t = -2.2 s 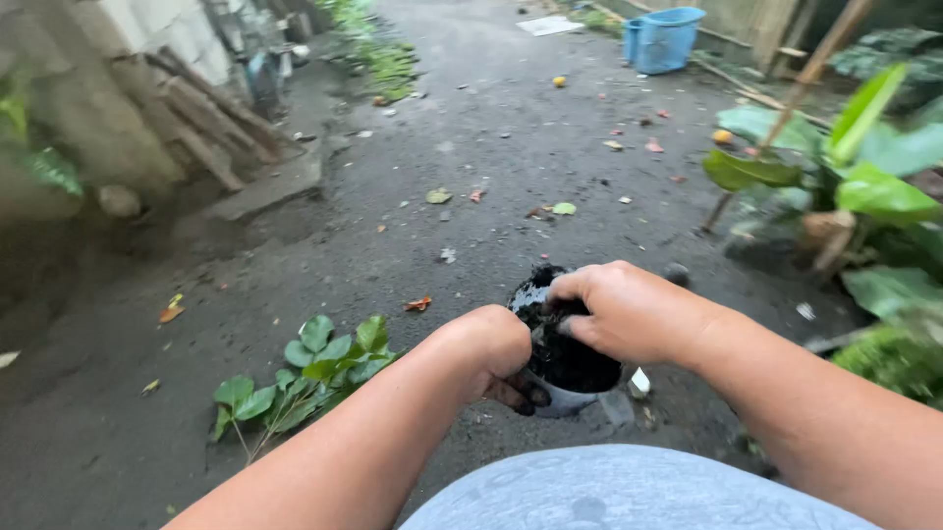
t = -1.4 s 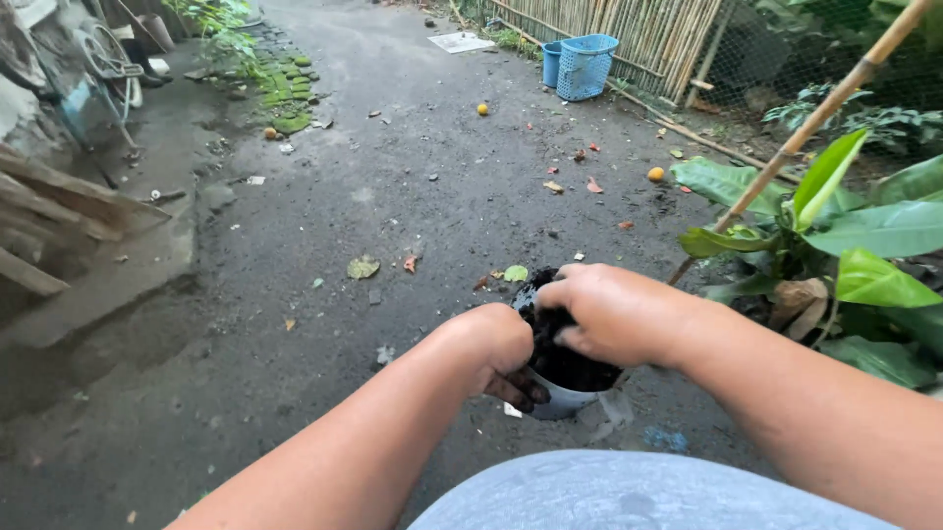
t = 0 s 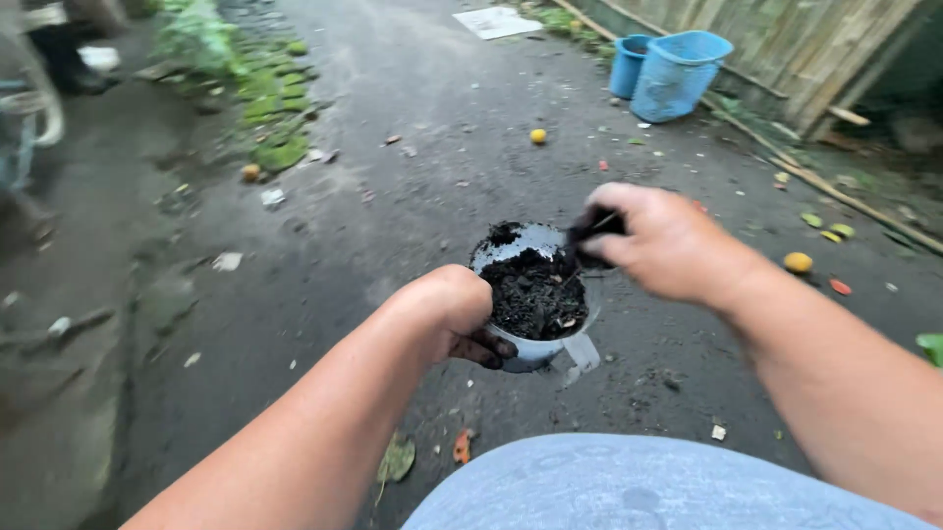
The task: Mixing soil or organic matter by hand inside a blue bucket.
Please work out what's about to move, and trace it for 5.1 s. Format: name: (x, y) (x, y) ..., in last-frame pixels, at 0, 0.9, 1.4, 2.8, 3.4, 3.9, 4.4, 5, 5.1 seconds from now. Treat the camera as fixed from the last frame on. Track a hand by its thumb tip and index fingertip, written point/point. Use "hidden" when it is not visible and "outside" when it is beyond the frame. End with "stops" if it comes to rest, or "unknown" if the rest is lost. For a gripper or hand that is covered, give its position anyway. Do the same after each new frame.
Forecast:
translucent gray plastic pitcher: (532, 299) (505, 116) (560, 64) outside outside (636, 3) (642, 3) (662, 10) (665, 17)
left hand: (503, 306)/(523, 309) (491, 97)/(498, 101) (549, 43)/(556, 47) outside outside outside outside stops
right hand: (591, 247)/(588, 228) (506, 88)/(493, 87) (566, 35)/(560, 32) outside outside (658, 6)/(653, 6) (659, 17)/(653, 16) outside (689, 2)/(682, 1)

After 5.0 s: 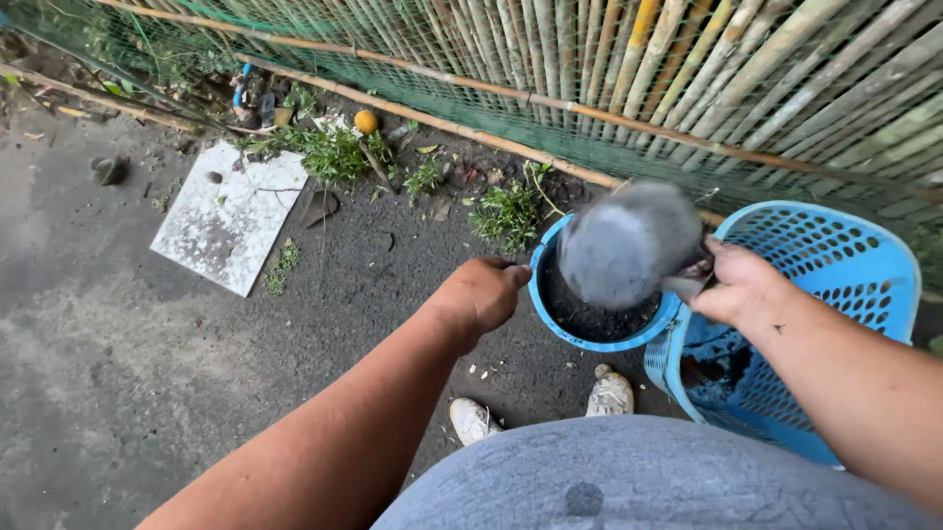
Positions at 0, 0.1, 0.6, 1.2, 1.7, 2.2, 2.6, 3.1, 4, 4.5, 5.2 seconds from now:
translucent gray plastic pitcher: (631, 246) (646, 250) (778, 355) (692, 365) (692, 365) (692, 365) (692, 365) (692, 365) hidden hidden hidden
left hand: (527, 269)/(520, 279) (535, 268)/(530, 286) (574, 280)/(558, 298) (592, 285)/(581, 296) (566, 277)/(560, 291) (554, 366)/(546, 366) (539, 387)/(529, 390) (542, 352)/(531, 357) (566, 291)/(574, 278) (565, 295)/(571, 292) (562, 305)/(568, 296)
right hand: (709, 227)/(679, 226) (719, 229)/(698, 237) (785, 324)/(778, 337) (762, 306)/(768, 311) (686, 316)/(692, 322) (631, 375)/(635, 376) (599, 399)/(605, 396) (587, 365)/(595, 370) (590, 299)/(608, 269) (632, 272)/(643, 259) (648, 251)/(659, 255)

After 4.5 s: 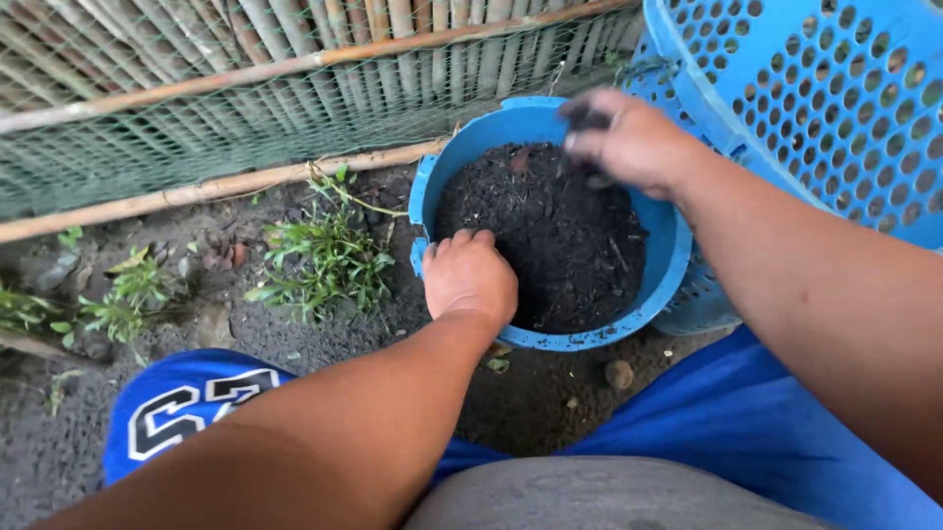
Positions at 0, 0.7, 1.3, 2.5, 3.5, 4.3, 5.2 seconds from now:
left hand: (489, 260)/(491, 251) (498, 277)/(493, 259) (484, 255)/(477, 219) (492, 262)/(495, 245) (493, 255)/(501, 244) (511, 241)/(498, 250) (518, 255)/(490, 236)
right hand: (564, 145)/(560, 120) (547, 119)/(555, 125) (560, 188)/(555, 152) (587, 191)/(599, 171) (595, 146)/(572, 122) (560, 284)/(533, 249) (619, 219)/(619, 207)

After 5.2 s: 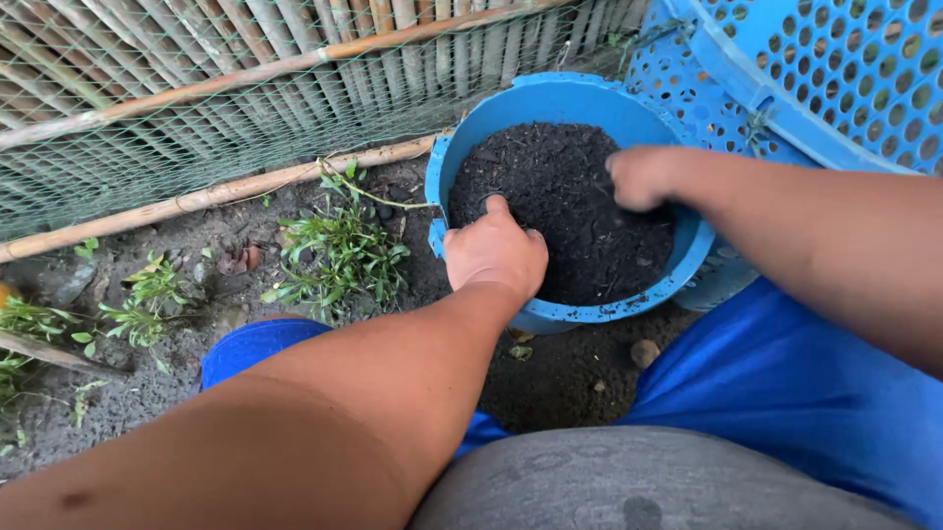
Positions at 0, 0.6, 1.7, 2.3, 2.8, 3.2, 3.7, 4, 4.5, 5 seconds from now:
left hand: (532, 236)/(501, 220) (526, 240)/(511, 232) (519, 241)/(526, 212) (531, 236)/(506, 221) (501, 190)/(488, 184) (514, 212)/(499, 217) (498, 204)/(488, 216) (498, 192)/(487, 207) (376, 74)/(314, 73) (472, 216)/(429, 180)
right hand: (627, 198)/(625, 186) (610, 182)/(607, 182) (570, 231)/(570, 205) (601, 294)/(623, 243) (636, 213)/(609, 207) (603, 190)/(623, 174) (584, 171)/(602, 144) (589, 161)/(599, 160) (543, 283)/(492, 226) (506, 297)/(480, 225)

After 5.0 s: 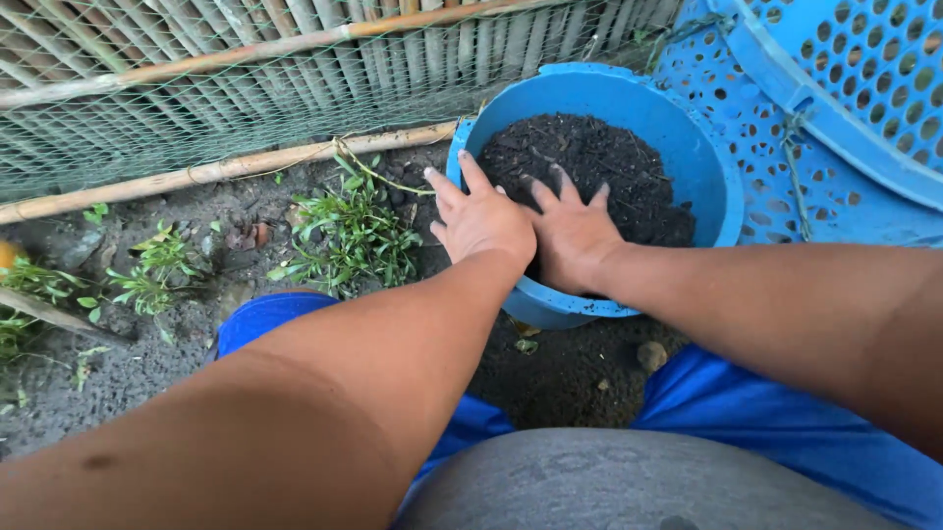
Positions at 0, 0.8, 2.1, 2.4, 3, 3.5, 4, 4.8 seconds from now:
left hand: (499, 190)/(457, 152) (492, 209)/(449, 147) (494, 205)/(456, 142) (493, 207)/(453, 141) (499, 201)/(455, 136) (494, 206)/(451, 135) (497, 202)/(467, 134) (539, 224)/(565, 154)
right hand: (527, 276)/(504, 201) (604, 95)/(591, 58) (536, 126)/(537, 115) (511, 143)/(501, 134) (599, 283)/(590, 248) (624, 246)/(638, 248) (623, 230)/(618, 217) (797, 35)/(801, 46)

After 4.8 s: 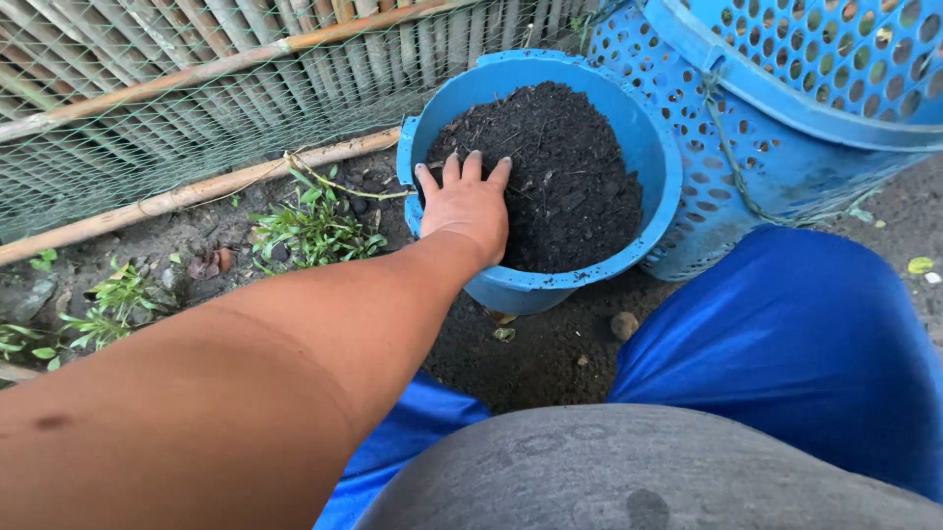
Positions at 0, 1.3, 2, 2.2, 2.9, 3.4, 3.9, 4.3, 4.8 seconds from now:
left hand: (487, 225)/(503, 156) (501, 211)/(489, 199) (498, 213)/(485, 199) (498, 212)/(486, 199) (477, 197)/(489, 174) (474, 194)/(481, 180) (469, 192)/(477, 179) (458, 189)/(465, 169) (458, 187)/(462, 160)
right hand: (688, 23)/(697, 33) (539, 273)/(563, 180) (545, 272)/(555, 179) (545, 272)/(555, 184) (558, 118)/(549, 99) (536, 173)/(512, 144) (466, 115)/(482, 114) (474, 190)/(463, 188) (506, 121)/(490, 106)

